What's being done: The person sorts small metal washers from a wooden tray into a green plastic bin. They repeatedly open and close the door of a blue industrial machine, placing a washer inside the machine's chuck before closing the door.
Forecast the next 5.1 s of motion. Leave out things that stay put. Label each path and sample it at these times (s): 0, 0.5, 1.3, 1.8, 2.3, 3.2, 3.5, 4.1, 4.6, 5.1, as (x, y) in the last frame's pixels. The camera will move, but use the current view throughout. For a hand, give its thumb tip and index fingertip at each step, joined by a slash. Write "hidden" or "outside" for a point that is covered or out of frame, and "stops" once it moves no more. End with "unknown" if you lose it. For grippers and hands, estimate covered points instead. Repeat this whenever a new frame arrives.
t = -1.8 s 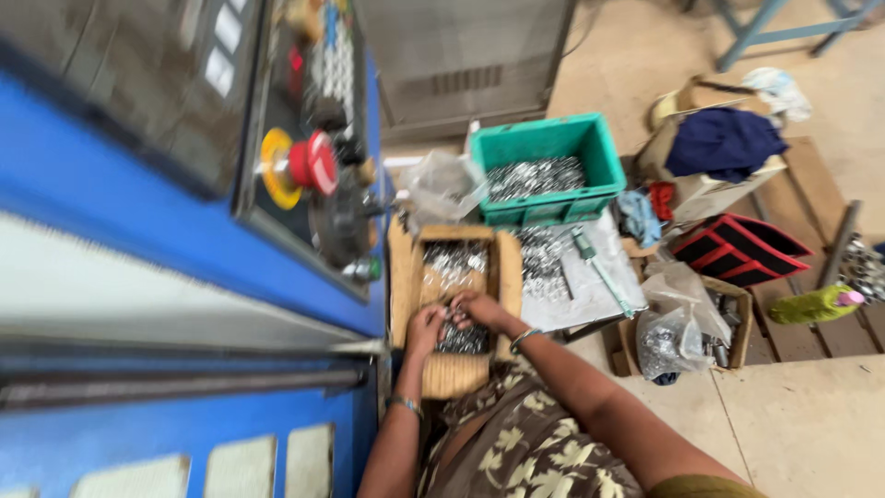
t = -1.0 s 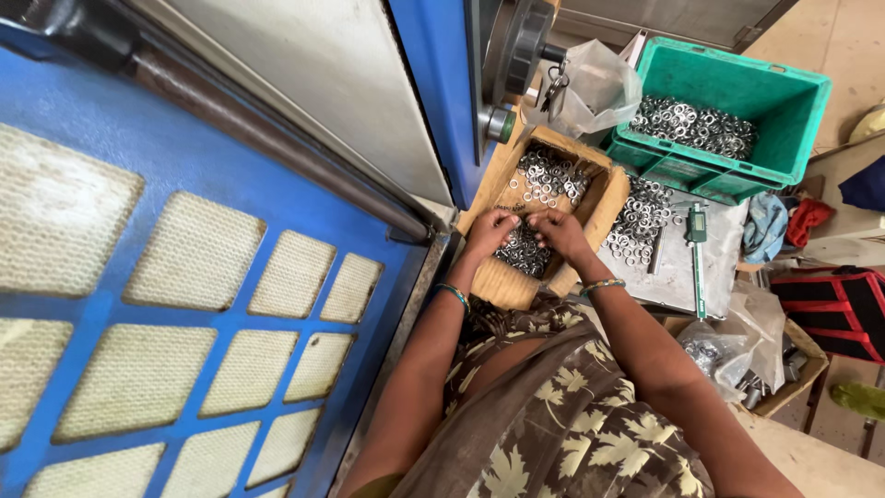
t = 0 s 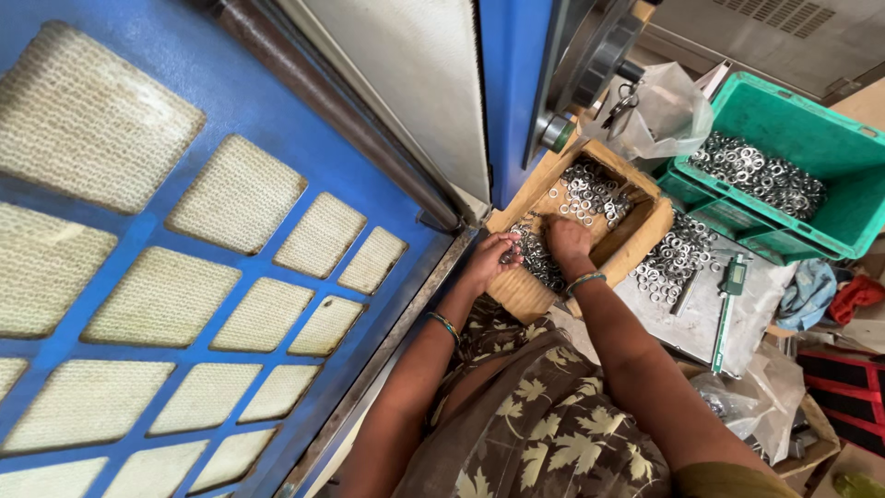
handful of metal washers: (507, 256) (530, 243) (527, 244) (526, 245) (523, 242) (513, 239) (539, 214) (564, 219) (689, 232) hidden
left hand: (509, 242)/(518, 238) (539, 227)/(542, 226) (536, 236)/(533, 239) (531, 230)/(535, 230) (521, 228)/(528, 227) (514, 224)/(524, 222) (518, 191)/(540, 192) (528, 195)/(533, 201) (541, 235)/(543, 228) (533, 241)/(527, 228)
right hand: (547, 224)/(548, 220) (552, 222)/(552, 229) (559, 232)/(557, 230) (556, 235)/(554, 224) (552, 228)/(549, 212) (535, 213)/(533, 214) (556, 205)/(541, 201) (570, 199)/(555, 205) (726, 202)/(687, 207) (624, 199)/(606, 211)

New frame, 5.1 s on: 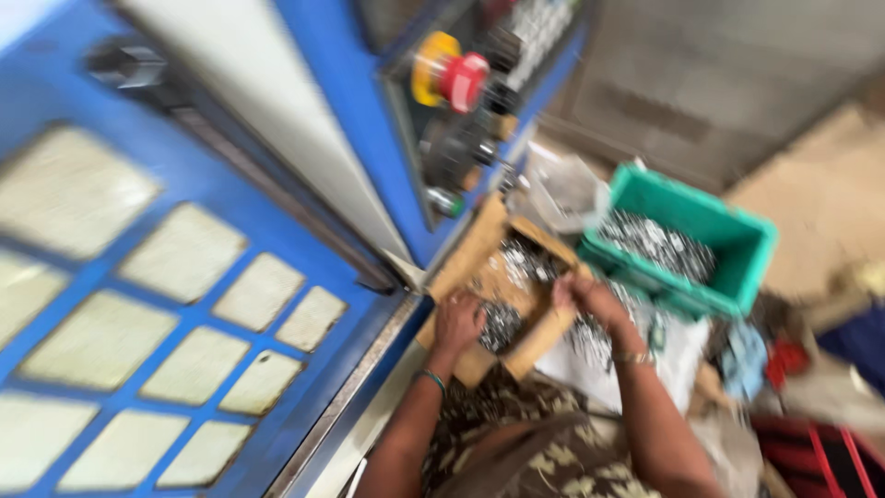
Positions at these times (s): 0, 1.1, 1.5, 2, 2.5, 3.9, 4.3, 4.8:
left hand: (484, 310)/(480, 298) (485, 327)/(483, 330) (493, 328)/(484, 334) (496, 322)/(490, 328) (500, 320)/(493, 319) stops
right hand: (569, 275)/(555, 286) (494, 332)/(487, 321) (494, 337)/(492, 323) (495, 325)/(496, 317) (499, 320)/(494, 309) stops

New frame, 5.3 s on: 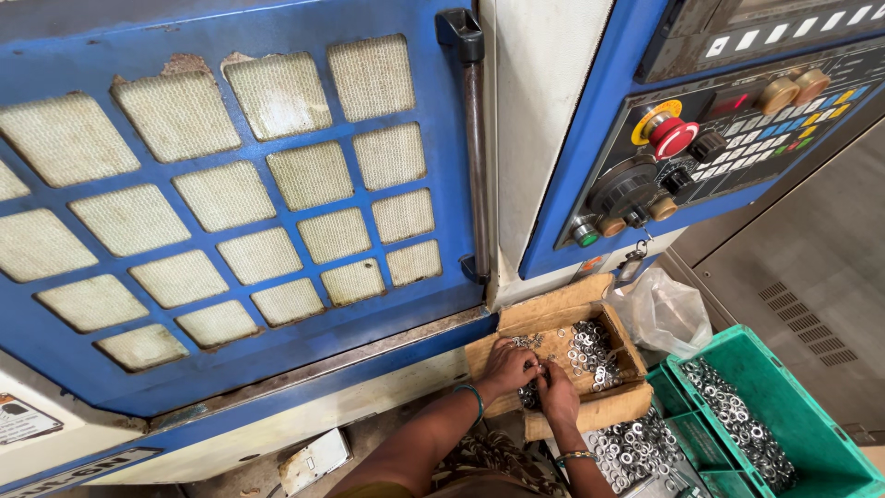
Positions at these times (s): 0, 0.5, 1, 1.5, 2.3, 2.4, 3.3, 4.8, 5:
small metal washer: hidden hidden hidden hidden (541, 363) (541, 363) (547, 368) (558, 353) (550, 357)
left hand: (540, 370)/(533, 366) (537, 370)/(532, 366) (535, 370)/(523, 369) (536, 367)/(533, 356) (544, 364)/(540, 356) (543, 365)/(541, 358) (481, 156)/(457, 127) (478, 200)/(477, 196) (477, 213)/(475, 205)
right hand: (538, 375)/(542, 360) (537, 375)/(543, 360) (538, 376)/(544, 359) (537, 372)/(544, 359) (539, 369)/(545, 358) (539, 368)/(545, 358) (537, 368)/(546, 359) (549, 355)/(562, 350) (545, 358)/(559, 356)

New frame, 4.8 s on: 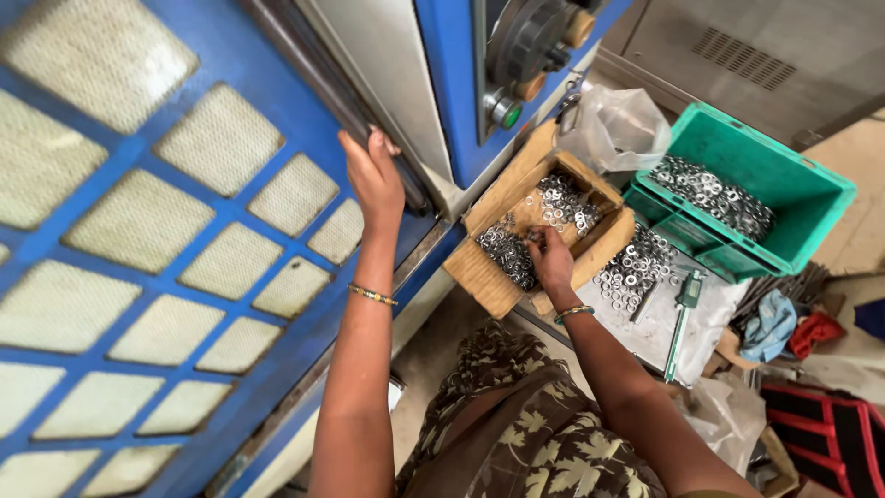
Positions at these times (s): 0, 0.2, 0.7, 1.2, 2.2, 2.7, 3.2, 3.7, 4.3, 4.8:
small metal washer: (534, 238) (528, 246) (542, 259) (459, 213) (345, 124) (345, 109) (346, 103) (350, 111) (347, 128) (337, 149)
left hand: (377, 134)/(375, 128) (385, 146)/(378, 136) (428, 161)/(401, 148) (432, 163)/(406, 151) (197, 280)/(163, 267) (203, 281)/(164, 262) (205, 283)/(169, 262) (210, 284)/(168, 262) (217, 283)/(168, 263) (230, 266)/(167, 270)
right hand: (527, 244)/(537, 233) (524, 249)/(536, 240) (528, 253)/(542, 249) (460, 217)/(461, 204) (333, 129)/(353, 106) (336, 122)/(361, 108) (339, 114)/(365, 107) (346, 122)/(367, 112) (338, 134)/(354, 117) (338, 159)/(346, 140)

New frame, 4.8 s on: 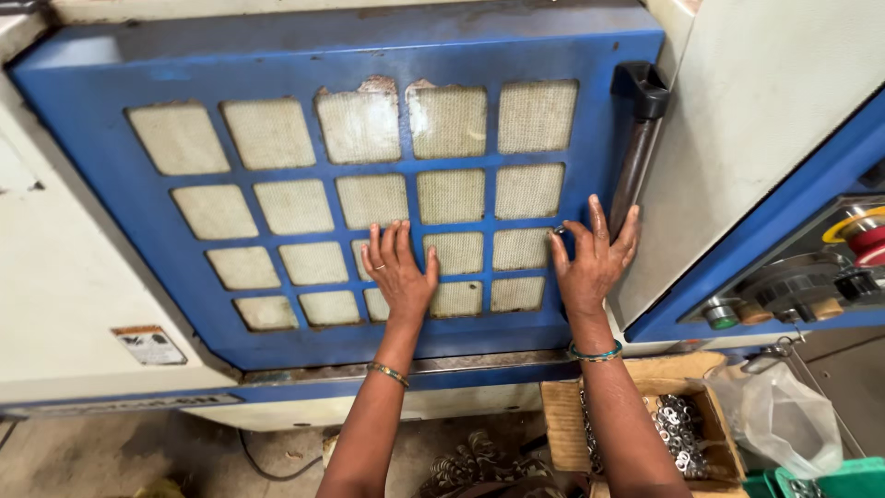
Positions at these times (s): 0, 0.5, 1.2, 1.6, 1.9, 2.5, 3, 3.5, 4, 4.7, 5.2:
blue sliding machine door: (373, 208) (373, 208) (377, 206) (375, 205) (375, 207) (352, 210) (312, 207) (281, 213) (263, 209) (181, 223) (191, 222)
small metal washer: (559, 230) (561, 236) (567, 239) (567, 240) (565, 242) (539, 245) (501, 248) (460, 258) (384, 278) (268, 366) (362, 271)
left hand: (431, 248)/(404, 223) (461, 248)/(435, 211) (455, 237)/(460, 215) (453, 238)/(450, 221) (450, 235)/(448, 220) (433, 242)/(426, 221) (396, 243)/(388, 221) (357, 247)/(345, 226) (289, 254)/(273, 232) (275, 226)/(266, 216) (185, 227)/(159, 223)
right hand: (553, 236)/(570, 229) (554, 243)/(571, 236) (560, 244)/(580, 240) (559, 245)/(579, 238) (558, 246)/(578, 238) (533, 249)/(552, 242) (494, 251)/(511, 241) (452, 262)/(468, 250) (376, 283)/(390, 271) (271, 378)/(277, 356) (363, 277)/(367, 267)

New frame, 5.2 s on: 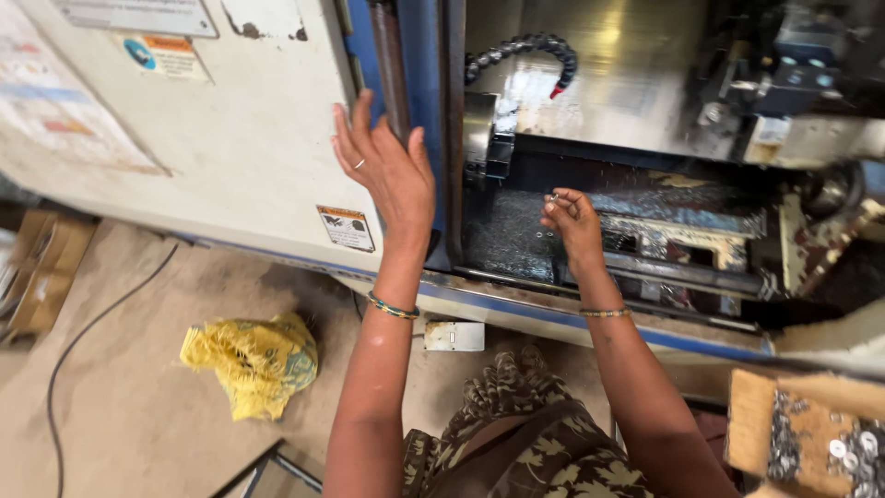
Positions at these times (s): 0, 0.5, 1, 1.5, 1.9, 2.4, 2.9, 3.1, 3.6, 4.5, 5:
blue sliding machine door: (408, 118) (385, 99) (375, 90) (379, 83) (380, 79) (380, 78) (379, 77) (378, 78) (378, 80) (382, 81) (382, 74)
small metal washer: (550, 198) (533, 163) (526, 151) (527, 154) (532, 147) (525, 140) stops
left hand: (420, 128)/(391, 118) (387, 129)/(346, 111) (385, 126)/(342, 113) (386, 123)/(343, 109) stops
right hand: (551, 205)/(555, 194) (537, 163)/(536, 156) (528, 150)/(529, 144) (530, 153)/(525, 156) (535, 146)/(532, 150) (522, 143)/(525, 143) (531, 141)/(529, 143) (523, 148)/(522, 149) (519, 148)/(518, 147) (521, 150)/(517, 150) (520, 165)/(519, 143)

